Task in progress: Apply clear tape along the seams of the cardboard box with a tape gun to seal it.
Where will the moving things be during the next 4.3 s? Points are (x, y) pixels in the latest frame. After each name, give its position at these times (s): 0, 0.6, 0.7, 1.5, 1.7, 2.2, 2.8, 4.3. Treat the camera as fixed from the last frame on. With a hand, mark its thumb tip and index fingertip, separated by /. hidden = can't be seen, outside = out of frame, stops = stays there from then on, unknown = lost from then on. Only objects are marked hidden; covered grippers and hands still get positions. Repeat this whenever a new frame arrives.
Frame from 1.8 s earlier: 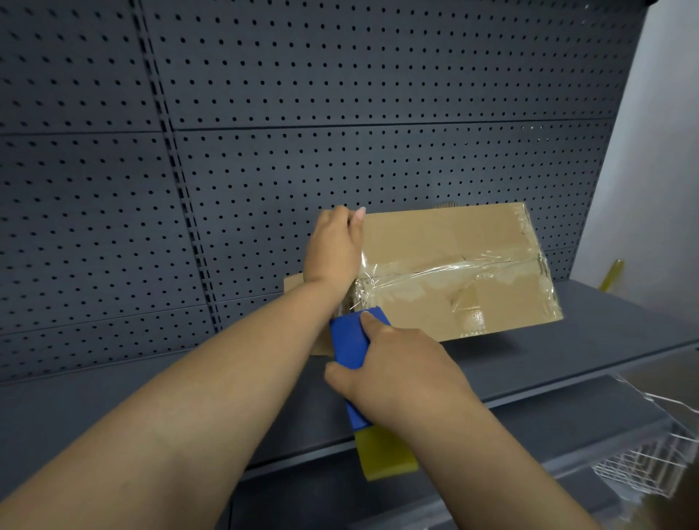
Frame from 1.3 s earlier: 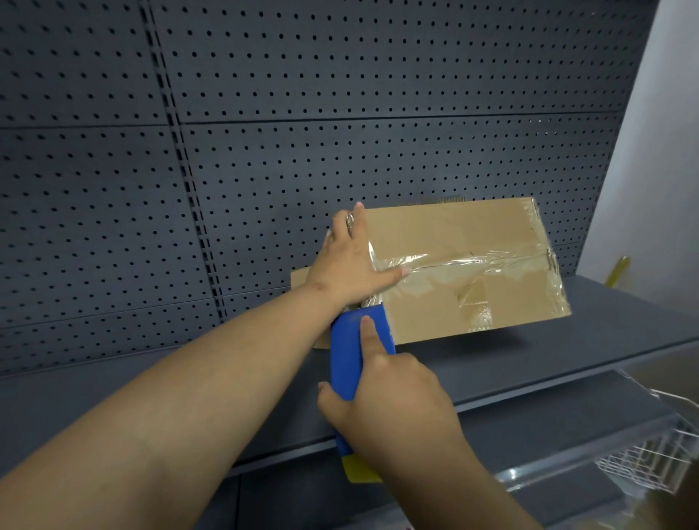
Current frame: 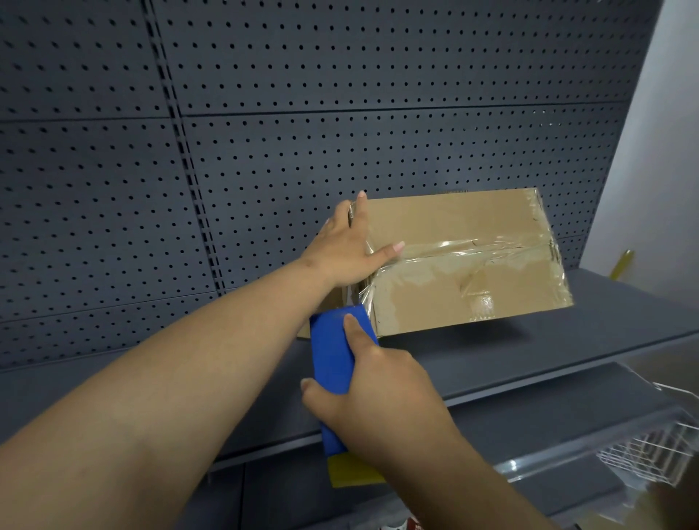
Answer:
brown cardboard box: (453, 264) (456, 262) (457, 261) (472, 249) (477, 251) (480, 254) (482, 259) (493, 259)
blue tape gun with yellowish tape roll: (344, 388) (360, 384) (364, 384) (411, 345) (415, 333) (417, 333) (420, 368) (458, 367)
left hand: (401, 242)/(362, 190) (396, 247)/(366, 189) (397, 239)/(385, 204) (413, 248)/(387, 191) (414, 240)/(401, 191) (411, 239)/(403, 221) (408, 252)/(400, 214) (436, 282)/(420, 229)
right hand: (300, 375)/(341, 310) (320, 375)/(354, 302) (324, 380)/(357, 303) (374, 344)/(395, 269) (381, 333)/(400, 261) (384, 341)/(401, 267) (387, 379)/(410, 297) (432, 381)/(438, 302)

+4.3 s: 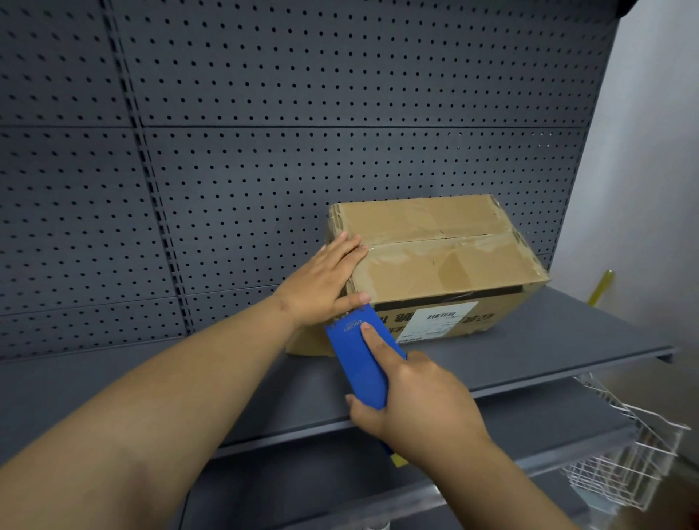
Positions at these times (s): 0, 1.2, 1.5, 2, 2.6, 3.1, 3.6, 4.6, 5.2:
brown cardboard box: (428, 273) (432, 275) (439, 277) (439, 277) (438, 280) (442, 276) (439, 273) (436, 264) (397, 285)
blue tape gun with yellowish tape roll: (374, 377) (366, 317) (382, 313) (392, 309) (398, 320) (378, 323) (389, 326) (425, 302) (419, 245)
left hand: (371, 294)/(364, 242) (363, 233)/(380, 239) (380, 256)/(373, 234) (376, 248)/(371, 233) (374, 249)/(370, 236) (372, 245)/(371, 235) (370, 247)/(372, 236) (374, 248)/(379, 233) (379, 296)/(378, 236)
right hand: (346, 390)/(362, 313) (343, 329)/(365, 267) (346, 327)/(368, 265) (353, 333)/(373, 268) (353, 323)/(375, 264) (333, 298)/(354, 283) (337, 302)/(359, 280) (387, 284)/(404, 244) (402, 250)/(421, 202)

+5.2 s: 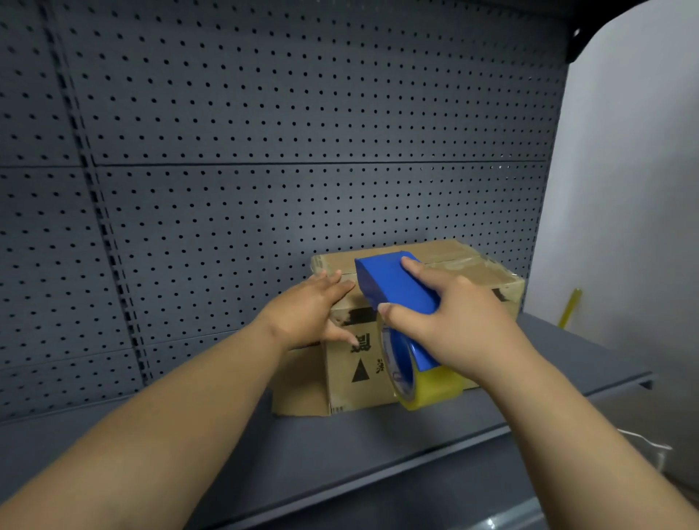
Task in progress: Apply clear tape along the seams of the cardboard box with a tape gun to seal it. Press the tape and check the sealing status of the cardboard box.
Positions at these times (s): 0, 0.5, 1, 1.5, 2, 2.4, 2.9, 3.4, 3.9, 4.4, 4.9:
brown cardboard box: (377, 328) (426, 333) (442, 332) (437, 334) (432, 331) (436, 337) (421, 340) (431, 336) (435, 320) (437, 338) (436, 356)
blue tape gun with yellowish tape roll: (406, 328) (576, 242) (655, 229) (554, 301) (544, 317) (550, 331) stops
left hand: (358, 341)/(355, 275) (419, 261)/(385, 273) (508, 256)/(485, 244) (497, 256)/(471, 250) (486, 257)/(463, 257) (446, 243)/(422, 247) (367, 266)/(336, 269) (358, 262)/(340, 284) (350, 268)/(312, 247) (332, 260)/(289, 252) (324, 267)/(286, 271)
right hand: (382, 301)/(399, 246) (465, 238)/(471, 192) (568, 231)/(575, 188) (517, 316)/(523, 288) (505, 333)/(505, 304) (512, 247)/(505, 242) (459, 249)/(458, 259) (481, 250)/(477, 243) (501, 259)/(506, 230) (510, 240)/(510, 233) (526, 249)/(522, 247)

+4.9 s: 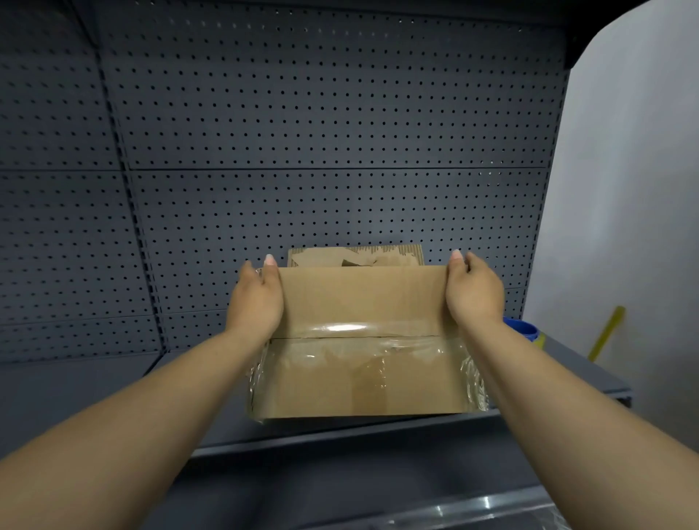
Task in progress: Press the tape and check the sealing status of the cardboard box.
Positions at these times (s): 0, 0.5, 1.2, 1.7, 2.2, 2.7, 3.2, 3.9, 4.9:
brown cardboard box: (366, 337) (358, 344) (359, 341) (363, 338) (326, 284) (322, 340) (316, 338) (319, 337) (323, 322)
left hand: (269, 253)/(250, 256) (265, 302)/(254, 288) (256, 276)/(262, 307) (295, 285)/(291, 300) (269, 284)/(240, 273) (267, 360)/(224, 318) (255, 330)/(237, 299) (257, 329)/(234, 296) (223, 284)/(223, 275)
right hand: (459, 249)/(468, 249) (454, 300)/(466, 283) (454, 269)/(453, 299) (421, 271)/(439, 291) (394, 281)/(424, 262) (385, 350)/(414, 317) (396, 311)/(400, 289) (409, 303)/(422, 269) (411, 267)/(418, 264)

